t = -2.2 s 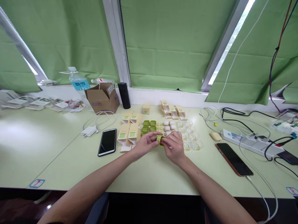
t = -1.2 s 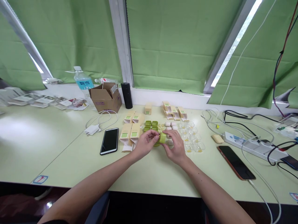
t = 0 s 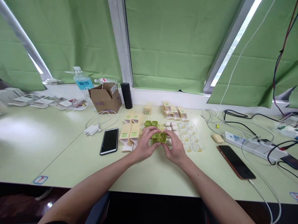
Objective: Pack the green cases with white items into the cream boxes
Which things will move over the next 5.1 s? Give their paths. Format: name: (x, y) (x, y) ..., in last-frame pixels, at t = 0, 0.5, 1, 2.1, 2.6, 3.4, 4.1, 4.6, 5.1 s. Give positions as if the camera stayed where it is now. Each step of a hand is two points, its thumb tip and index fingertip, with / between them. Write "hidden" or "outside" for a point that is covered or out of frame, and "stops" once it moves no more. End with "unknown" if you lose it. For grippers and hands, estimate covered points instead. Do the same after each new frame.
green case lid with loop: (162, 138) (161, 137) (161, 137) (161, 137) (161, 137) (156, 131) (153, 129) (154, 132) (157, 137)
small white rounded item: hidden hidden hidden hidden hidden (170, 141) (170, 141) (167, 133) (163, 136)
left hand: (160, 142)/(162, 133) (160, 142)/(161, 132) (160, 142)/(160, 133) (160, 142)/(160, 132) (160, 142)/(161, 132) (154, 133)/(154, 127) (150, 128)/(151, 125) (155, 133)/(154, 128) (159, 139)/(159, 131)
right hand: (163, 142)/(163, 131) (164, 142)/(159, 137) (164, 142)/(159, 137) (165, 142)/(159, 139) (165, 142)/(159, 136) (171, 136)/(169, 130) (173, 143)/(170, 139) (166, 134)/(166, 131) (163, 138)/(162, 135)

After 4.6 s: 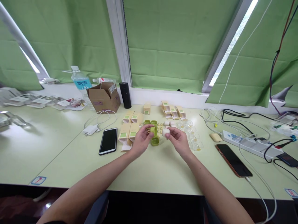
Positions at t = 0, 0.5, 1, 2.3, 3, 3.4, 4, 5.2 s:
green case lid with loop: (153, 131) (156, 136) (157, 137) (154, 133) (156, 137) stops
small white rounded item: (166, 132) (162, 135) (162, 137) (158, 134) (158, 139) (159, 139) (158, 139) (156, 137)
left hand: (154, 133)/(153, 127) (158, 138)/(157, 131) (159, 140)/(158, 132) (159, 138)/(157, 127) (162, 139)/(162, 133) stops
right hand: (165, 134)/(165, 130) (162, 137)/(161, 134) (161, 137)/(159, 136) (161, 140)/(160, 131) (161, 142)/(157, 134) (162, 142)/(158, 134) (161, 142)/(156, 135) (160, 142)/(158, 131)

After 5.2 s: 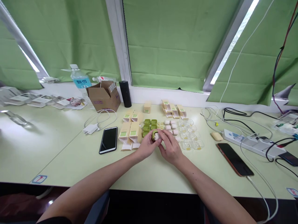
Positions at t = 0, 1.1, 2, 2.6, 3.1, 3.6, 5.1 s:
green case lid with loop: (155, 135) (156, 135) (153, 130) (153, 130) (151, 127) (155, 131) (156, 133)
small white rounded item: (157, 136) (159, 137) (154, 130) (154, 130) (153, 128) (158, 133) hidden
clear plastic case base: (186, 146) (186, 146) (187, 146) (170, 126) (163, 130) (161, 137) (160, 138)
left hand: (163, 139)/(162, 131) (160, 140)/(163, 134) (151, 129)/(155, 125) (151, 130)/(154, 124) (150, 130)/(150, 120) (155, 136)/(154, 124) (157, 139)/(157, 129)
right hand: (160, 141)/(158, 130) (161, 141)/(159, 130) (185, 139)/(182, 139) (172, 132)/(175, 132) (164, 134)/(164, 128) (163, 134)/(160, 130) (163, 136)/(160, 131)

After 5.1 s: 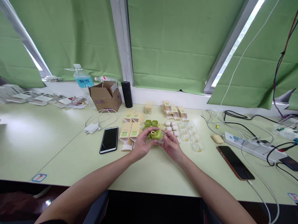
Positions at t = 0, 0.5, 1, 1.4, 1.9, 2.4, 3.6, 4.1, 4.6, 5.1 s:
green case lid with loop: (157, 134) (162, 133) (162, 133) (163, 134) (168, 148) stops
clear plastic case base: (161, 139) (163, 138) (161, 138) (163, 139) (168, 152) stops
cream box with green label: (167, 106) (167, 106) (167, 106) (167, 106) (167, 106) (167, 106) (153, 115) (159, 125) (163, 128) (162, 128)
left hand: (158, 140)/(157, 130) (158, 139)/(154, 127) (160, 140)/(159, 130) (160, 141)/(161, 131) (155, 135)/(157, 130) (155, 136)/(158, 134) (150, 117)/(146, 113) (156, 126)/(153, 121) (160, 139)/(160, 123) (161, 137)/(159, 125)
right hand: (164, 137)/(161, 132) (166, 136)/(166, 127) (162, 136)/(164, 131) (160, 138)/(165, 133) (168, 154)/(167, 142) (174, 124)/(170, 121) (163, 142)/(156, 138) (171, 136)/(169, 125) (166, 137)/(164, 128) (166, 137)/(163, 129)

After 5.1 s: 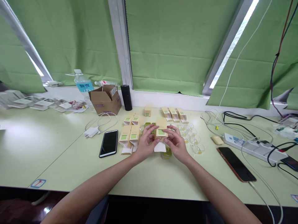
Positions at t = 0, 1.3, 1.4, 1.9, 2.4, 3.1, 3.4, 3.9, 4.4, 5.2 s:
green case lid with loop: (167, 152) (167, 152) (167, 152) (167, 152) (167, 152) (167, 152) (167, 152) (170, 148) (170, 147) (174, 138)
clear plastic case base: (166, 157) (166, 157) (166, 157) (166, 157) (166, 157) (166, 157) (166, 157) (170, 153) (170, 152) (173, 142)
cream box with green label: (161, 131) (160, 130) (160, 130) (160, 131) (161, 131) (159, 129) (156, 136) (155, 154) (159, 152) (161, 151)
right hand: (165, 139)/(163, 132) (164, 142)/(161, 131) (164, 143)/(161, 131) (163, 143)/(162, 132) (164, 141)/(161, 134) (165, 142)/(161, 132) (168, 145)/(165, 131) (172, 155)/(170, 149) (172, 155)/(170, 148) (173, 143)/(172, 136)

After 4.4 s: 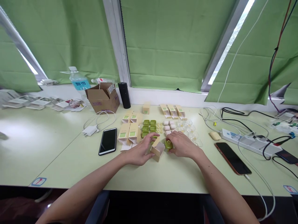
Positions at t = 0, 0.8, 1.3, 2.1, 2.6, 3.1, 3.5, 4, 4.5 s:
green case lid with loop: (169, 144) (172, 134) (161, 144) (161, 145) (160, 145) (159, 148) (158, 148) (158, 148) hidden
clear plastic case base: (169, 149) (171, 139) (154, 145) (156, 147) (157, 147) hidden hidden hidden hidden
left hand: (153, 155)/(159, 137) (156, 152)/(160, 145) (155, 150)/(161, 144) (152, 148)/(159, 133) (152, 149)/(159, 134) (152, 148)/(160, 134) (150, 147)/(159, 134) (155, 144)/(156, 138) (155, 145)/(155, 137)
right hand: (170, 151)/(169, 145) (171, 140)/(170, 133) (160, 152)/(157, 137) (163, 149)/(161, 144) (165, 142)/(163, 145) (162, 144)/(160, 147) (167, 137)/(166, 135) (163, 142)/(163, 133) (161, 144)/(160, 135)

